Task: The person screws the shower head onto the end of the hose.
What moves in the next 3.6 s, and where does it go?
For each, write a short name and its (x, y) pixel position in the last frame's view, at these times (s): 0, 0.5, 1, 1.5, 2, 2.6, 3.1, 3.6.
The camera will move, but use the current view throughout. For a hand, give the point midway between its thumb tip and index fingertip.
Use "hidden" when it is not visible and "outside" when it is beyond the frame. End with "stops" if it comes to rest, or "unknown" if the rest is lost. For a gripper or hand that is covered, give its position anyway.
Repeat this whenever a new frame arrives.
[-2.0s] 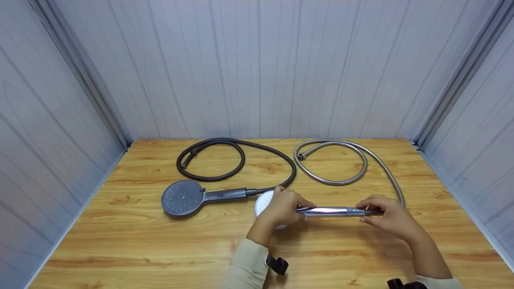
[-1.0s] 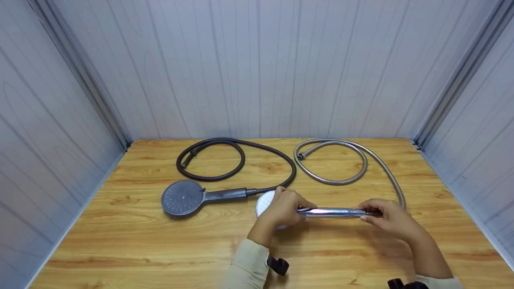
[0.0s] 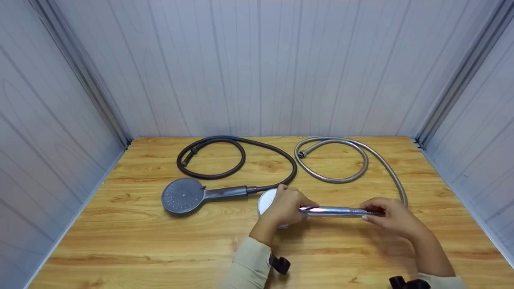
chrome shower head with white face: (312, 211) (315, 212) (321, 211) (326, 205) (330, 201) stops
left hand: (311, 209) (313, 210) (321, 210) (328, 205) (329, 201) (334, 200) stops
right hand: (357, 211) (360, 211) (367, 211) (373, 207) (374, 203) (377, 200) (375, 200) (374, 198)

